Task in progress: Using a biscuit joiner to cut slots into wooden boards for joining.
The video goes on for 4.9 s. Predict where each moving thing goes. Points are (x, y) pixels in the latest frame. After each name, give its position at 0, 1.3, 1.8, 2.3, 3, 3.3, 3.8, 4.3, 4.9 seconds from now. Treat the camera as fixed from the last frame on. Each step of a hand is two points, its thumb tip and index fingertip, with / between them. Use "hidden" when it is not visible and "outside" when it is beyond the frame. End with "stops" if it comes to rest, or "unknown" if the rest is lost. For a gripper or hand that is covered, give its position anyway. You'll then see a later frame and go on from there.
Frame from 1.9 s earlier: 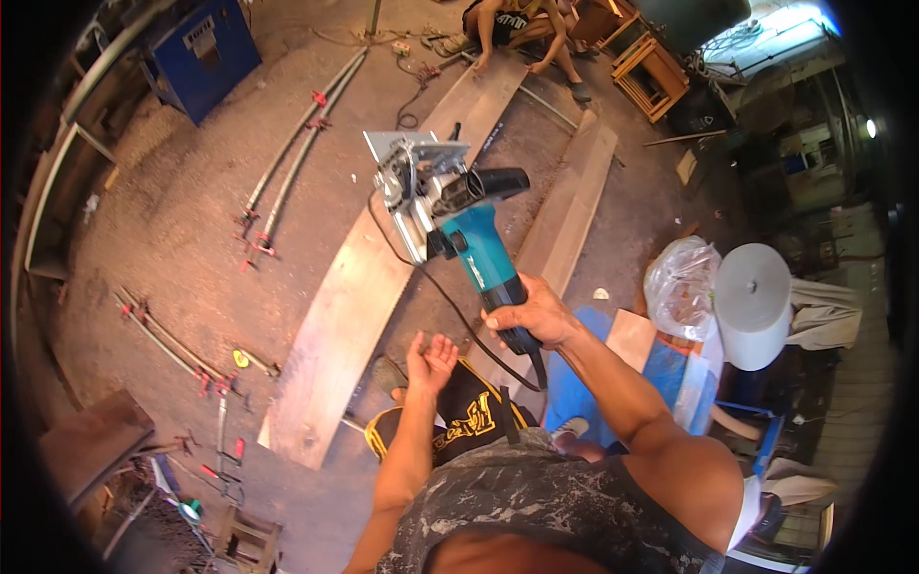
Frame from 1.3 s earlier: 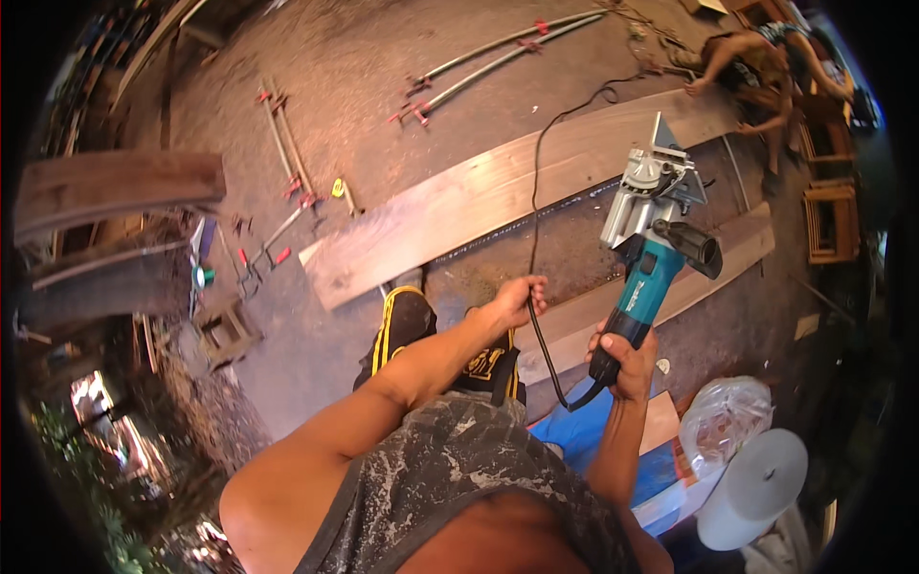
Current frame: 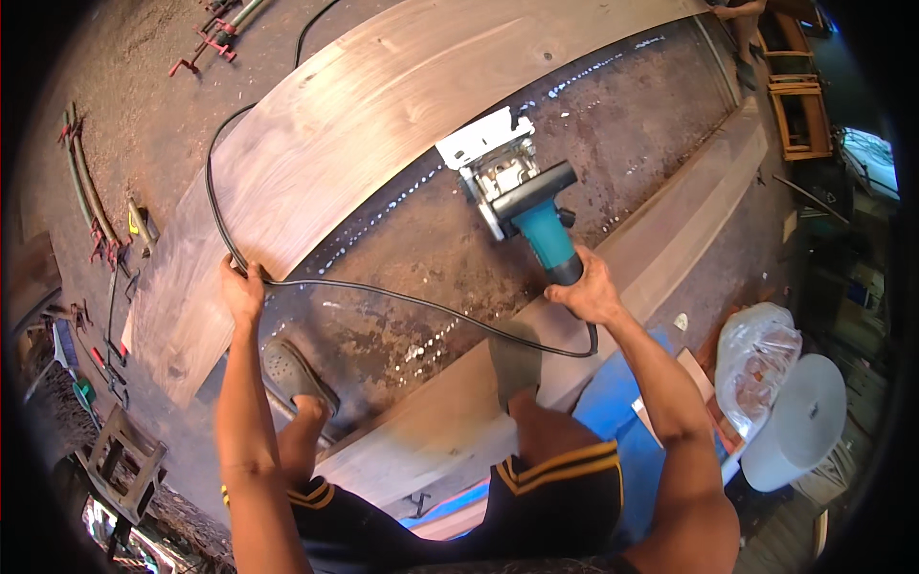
teal biscuit joiner: (520, 198) (449, 195) (488, 174) (462, 182) (456, 180) (455, 180) stops
black power cord: (309, 283) (378, 251) (407, 315) (390, 235) (403, 206) stops
left hand: (245, 264)/(225, 258) (531, 341)/(524, 307) (420, 328)/(400, 313) (395, 194)/(379, 181) (406, 158)/(392, 153) (404, 158)/(392, 153) (399, 161)/(389, 155) stops
right hand: (545, 290)/(556, 255) (495, 269)/(499, 235) (522, 252)/(525, 219) (492, 261)/(504, 230) (488, 256)/(496, 222) (491, 258)/(495, 221) (493, 260)/(496, 222) (490, 259)/(494, 225) (485, 255)/(493, 222)

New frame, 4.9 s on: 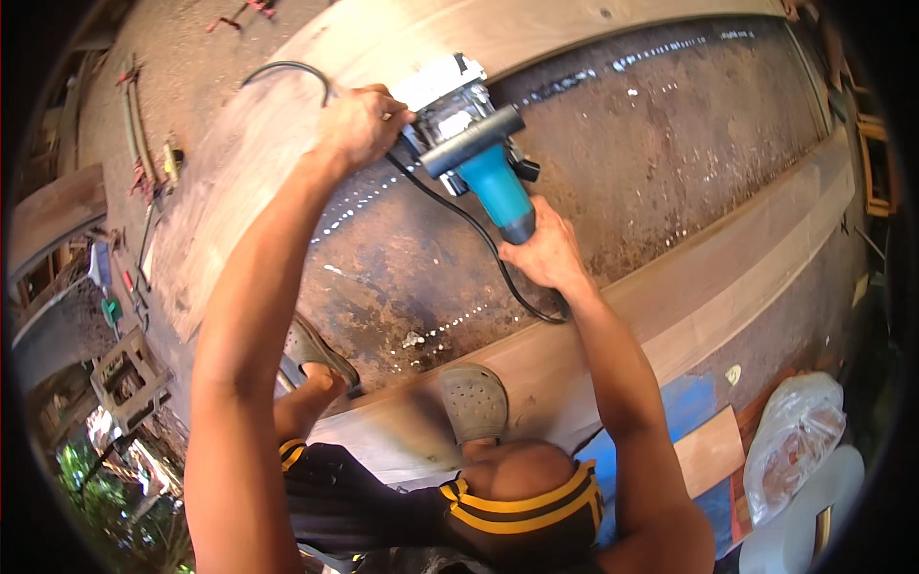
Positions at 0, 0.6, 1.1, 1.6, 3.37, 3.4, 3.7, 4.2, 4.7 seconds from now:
teal biscuit joiner: (472, 145) (432, 190) (338, 272) (309, 288) (285, 270) (287, 269) (277, 289) (250, 328) (233, 349)
black power cord: (402, 168) (282, 308) (251, 336) (242, 321) (248, 303) (249, 300) (248, 308) (198, 348) (201, 358)
left hand: (408, 117)/(401, 116) (255, 273)/(252, 268) (222, 295)/(222, 274) (236, 286)/(235, 269) (241, 262)/(239, 253) (245, 262)/(242, 253) (241, 271)/(239, 267) (190, 328)/(191, 310) (196, 340)/(196, 328)
right hand: (505, 246)/(525, 207) (480, 290)/(496, 258) (364, 374)/(382, 341) (329, 366)/(347, 331) (311, 344)/(330, 311) (314, 344)/(333, 311) (311, 365)/(329, 334) (274, 396)/(291, 376) (255, 407)/(268, 390)

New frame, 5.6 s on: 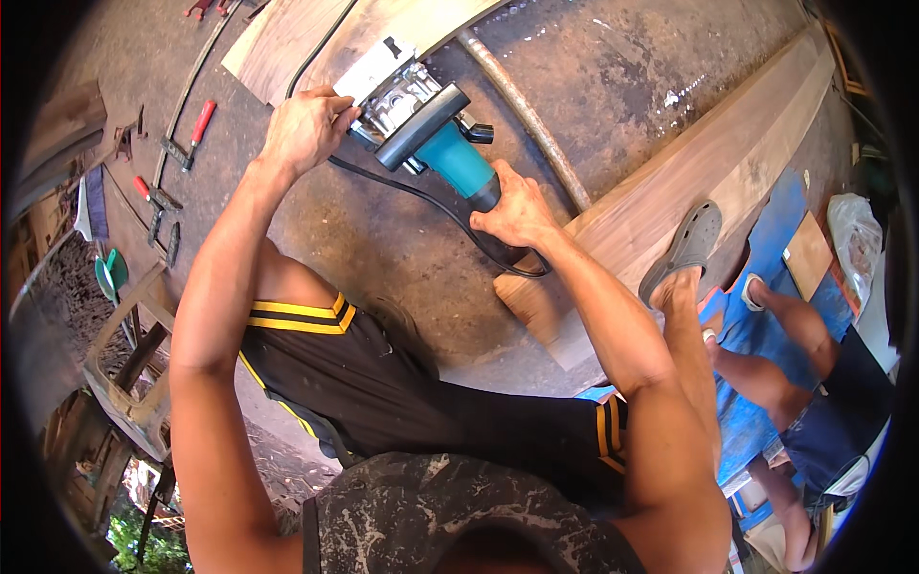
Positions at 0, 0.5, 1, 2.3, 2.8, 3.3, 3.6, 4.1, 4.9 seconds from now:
teal biscuit joiner: (421, 129) (421, 135) (414, 132) (433, 111) hidden hidden hidden hidden hidden
left hand: (353, 110)/(345, 108) (354, 114)/(347, 98) (351, 111)/(341, 95) (341, 85)/(331, 76) unknown
right hand: (476, 218)/(492, 176) (475, 219)/(492, 179) (475, 215)/(489, 173) (506, 220)/(517, 177) unknown

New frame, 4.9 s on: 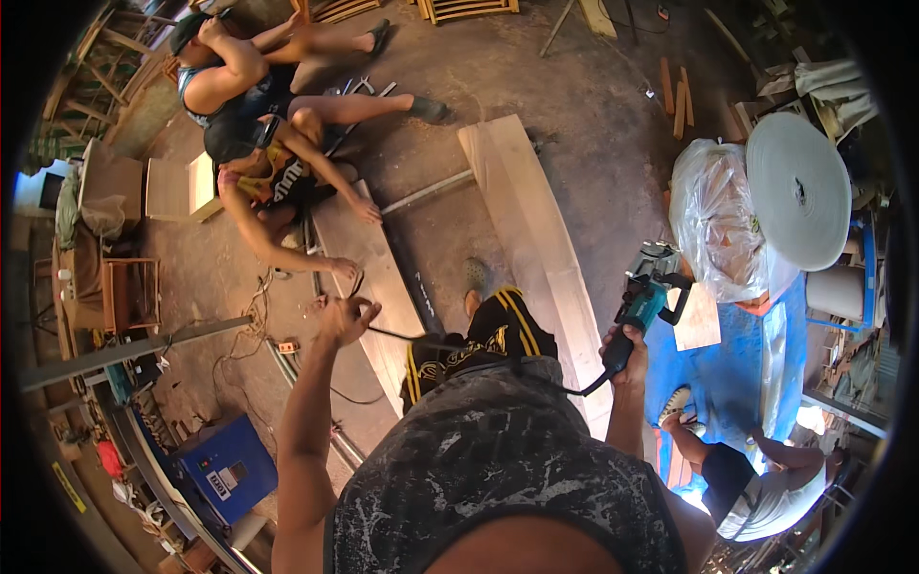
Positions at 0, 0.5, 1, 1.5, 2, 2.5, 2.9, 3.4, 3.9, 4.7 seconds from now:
teal biscuit joiner: (648, 298) (634, 210) (575, 129) (518, 114) (503, 94) (500, 92) (510, 82) (516, 74) (480, 96) (465, 132)
black power cord: (382, 331) (369, 245) (343, 146) (333, 171) (317, 215) (312, 200) (327, 201) (330, 217) (321, 217) hidden
left hand: (377, 309)/(367, 306) (358, 227)/(357, 237) (361, 118)/(361, 125) (392, 64)/(397, 64) (516, 50)/(536, 56) (490, 72)/(514, 77) (496, 61)/(514, 60) (506, 53)/(521, 52) (471, 76)/(486, 74) (453, 119)/(469, 117)
right hand: (627, 329)/(621, 327) (595, 247)/(594, 250) (508, 133)/(514, 149) (425, 104)/(443, 127) (420, 80)/(435, 111) (425, 72)/(437, 101) (431, 81)/(448, 105) (440, 83)/(458, 101) (407, 106)/(423, 121) (401, 134)/(414, 156)

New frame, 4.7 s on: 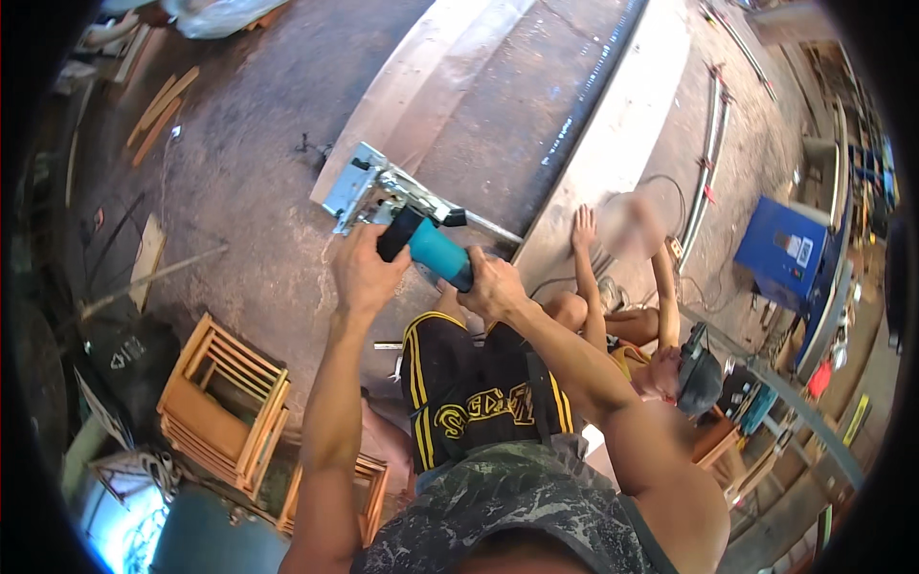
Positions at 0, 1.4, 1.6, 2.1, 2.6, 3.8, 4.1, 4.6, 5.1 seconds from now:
teal biscuit joiner: (402, 222) (422, 232) (430, 232) (424, 218) (421, 216) (415, 220) stops
black power cord: hidden (473, 340) (474, 348) (457, 337) (440, 310) (440, 311) (434, 305) stops
left hand: (404, 248)/(385, 232) (427, 247)/(413, 237) (437, 246)/(423, 238) (431, 230)/(422, 220) (395, 216)/(388, 209) (389, 221)/(382, 208) stops
right hand: (461, 294)/(473, 257) (468, 278)/(473, 249) (473, 276)/(479, 253) (465, 254)/(469, 233) (456, 248)/(461, 225) (453, 250)/(455, 230) stops

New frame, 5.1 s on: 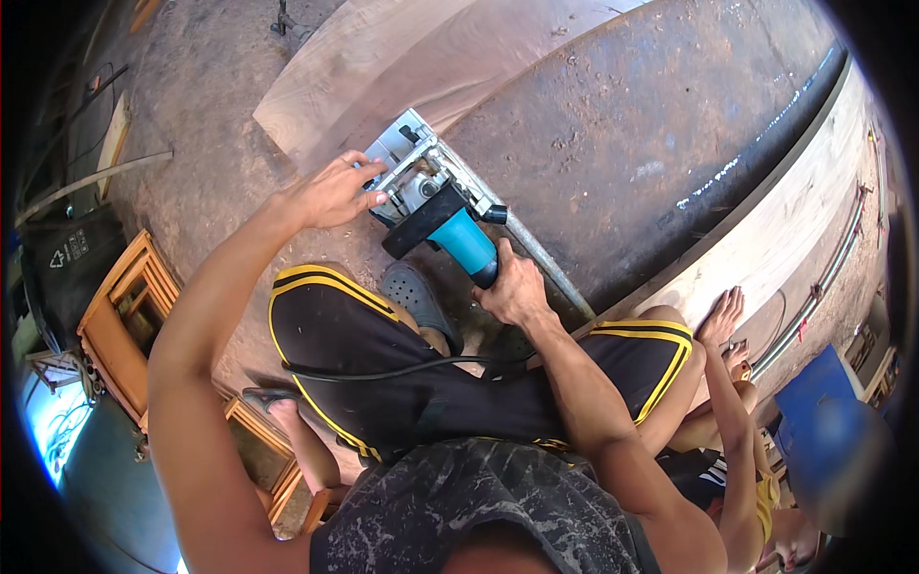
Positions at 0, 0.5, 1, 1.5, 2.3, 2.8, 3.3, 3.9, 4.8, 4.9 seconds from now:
teal biscuit joiner: (431, 207) (427, 205) (433, 202) (462, 186) (820, 44) (758, 88) (722, 83) (684, 35) stops
black power cord: (395, 373) (387, 379) (396, 375) (401, 416) (838, 327) (717, 197) (659, 182) (675, 182) (687, 178) (689, 177)
left hand: (380, 201)/(384, 169) (380, 198)/(381, 166) (379, 188)/(379, 163) (368, 158)/(375, 117) unknown
right hand: (479, 293)/(501, 258) (474, 287)/(495, 252) (484, 293)/(505, 259) (522, 316)/(554, 263) (850, 266)/(856, 199) (805, 204)/(803, 160) (753, 176)/(752, 141) (720, 119)/(718, 93) stops

